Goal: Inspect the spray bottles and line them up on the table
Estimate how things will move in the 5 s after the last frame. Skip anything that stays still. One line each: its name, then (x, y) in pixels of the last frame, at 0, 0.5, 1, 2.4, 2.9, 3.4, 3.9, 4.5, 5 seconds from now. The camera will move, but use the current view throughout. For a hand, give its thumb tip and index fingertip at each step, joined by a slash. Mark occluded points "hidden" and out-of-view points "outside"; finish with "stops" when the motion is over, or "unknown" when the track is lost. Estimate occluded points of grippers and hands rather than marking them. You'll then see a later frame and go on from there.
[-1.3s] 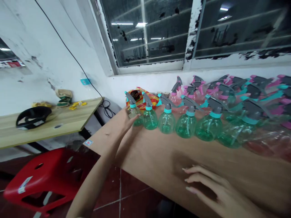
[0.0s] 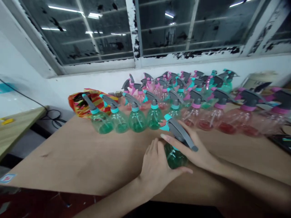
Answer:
green spray bottle: (175, 151) (188, 139) (186, 136) (186, 138) (187, 139) stops
left hand: (191, 174)/(169, 142) (172, 140)/(173, 134) (168, 136)/(171, 135) (166, 140)/(169, 134) (168, 141)/(169, 135) (168, 145)/(170, 137) stops
right hand: (165, 139)/(165, 128) (180, 128)/(172, 121) (176, 130)/(171, 123) (176, 132)/(170, 125) (177, 130)/(176, 129) (176, 133)/(172, 123) (177, 134)/(172, 126) (176, 132)/(172, 125) (177, 132)/(171, 118)

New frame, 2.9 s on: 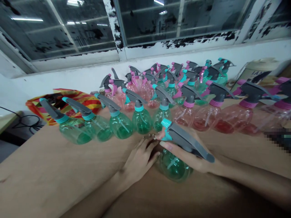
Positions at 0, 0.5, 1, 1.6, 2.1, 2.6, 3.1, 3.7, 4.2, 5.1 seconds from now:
green spray bottle: (176, 160) (175, 160) (176, 161) (175, 161) (175, 161) (176, 163) (176, 161) (176, 163) (178, 166) outside
left hand: (157, 150)/(159, 142) (159, 154)/(160, 144) (159, 154)/(160, 143) (159, 154)/(160, 143) (159, 155)/(160, 145) (157, 155)/(160, 146) (157, 155)/(160, 146) (156, 151)/(161, 146) (165, 170)/(162, 146) outside/(42, 192)
right hand: (163, 145)/(162, 143) (163, 149)/(156, 136) (163, 152)/(157, 141) (163, 147)/(157, 137) (164, 147)/(156, 128) (164, 145)/(165, 146) (166, 145)/(165, 132) (165, 147)/(163, 147) (162, 152)/(156, 135) outside/(40, 161)

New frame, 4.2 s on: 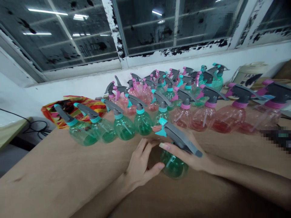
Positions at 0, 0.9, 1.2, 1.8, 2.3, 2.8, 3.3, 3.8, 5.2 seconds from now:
green spray bottle: (175, 159) (58, 205) (38, 176) (59, 143) (59, 141) (58, 137) stops
green spray bottle: (82, 131) (82, 131) (82, 131) (83, 138) (79, 142) (100, 179) (167, 180) (173, 172) (171, 167)
left hand: (164, 165)/(162, 145) (68, 209)/(59, 184) (41, 180)/(33, 168) (64, 144)/(51, 135) (63, 142)/(50, 134) (80, 192)/(78, 167) (176, 207)/(158, 161) (171, 191)/(156, 151) (158, 179)/(150, 155)
right hand: (161, 147)/(156, 133) (52, 205)/(58, 156) (64, 154)/(78, 136) (65, 137)/(79, 128) (64, 138)/(73, 132) (83, 183)/(96, 166) (160, 187)/(158, 155) (161, 155)/(149, 145) (158, 156)/(149, 149)

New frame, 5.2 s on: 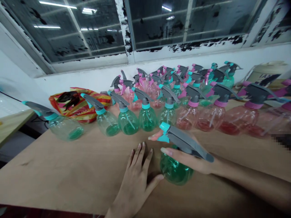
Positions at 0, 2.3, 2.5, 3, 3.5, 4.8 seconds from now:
green spray bottle: (176, 163) (177, 163) (177, 164) (179, 165) (179, 165) (113, 179)
left hand: (160, 174)/(152, 151) (160, 174)/(153, 150) (159, 174)/(153, 150) (159, 174)/(153, 150) (159, 174)/(153, 150) (125, 186)/(113, 163)
right hand: (163, 150)/(154, 142) (164, 145)/(157, 140) (163, 146)/(156, 138) (164, 147)/(161, 146) (164, 147)/(161, 139) (70, 184)/(87, 153)

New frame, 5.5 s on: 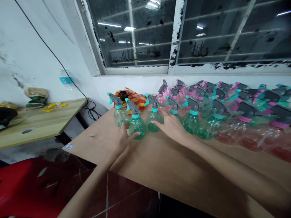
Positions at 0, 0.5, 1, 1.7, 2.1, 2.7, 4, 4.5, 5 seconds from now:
green spray bottle: (137, 125) (137, 118) (137, 115) stops
green spray bottle: (155, 119) (154, 119) (152, 127) (218, 172) (250, 172) (237, 158) (236, 158) (239, 160) (237, 158)
left hand: (138, 132)/(131, 123) (137, 123)/(130, 115) (137, 127)/(130, 116) (228, 194)/(207, 159) (245, 197)/(223, 153) (207, 172)/(204, 152) (209, 173)/(199, 153) stops
right hand: (154, 120)/(160, 108) (149, 116)/(158, 109) (147, 125)/(156, 118) (223, 163)/(209, 138) (247, 157)/(232, 141) (231, 140)/(224, 134) (230, 139)/(224, 132) (232, 139)/(227, 139) (231, 140)/(222, 131)

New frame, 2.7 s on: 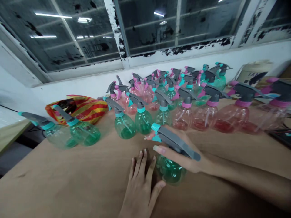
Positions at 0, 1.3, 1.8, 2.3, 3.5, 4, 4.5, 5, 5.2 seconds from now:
right hand: (156, 150)/(152, 144) (159, 147)/(155, 139) (158, 148)/(158, 146) (159, 148)/(153, 139) (160, 151)/(153, 140) (161, 150)/(151, 139) (159, 149)/(162, 150) (160, 151)/(153, 138) (160, 150)/(154, 141)

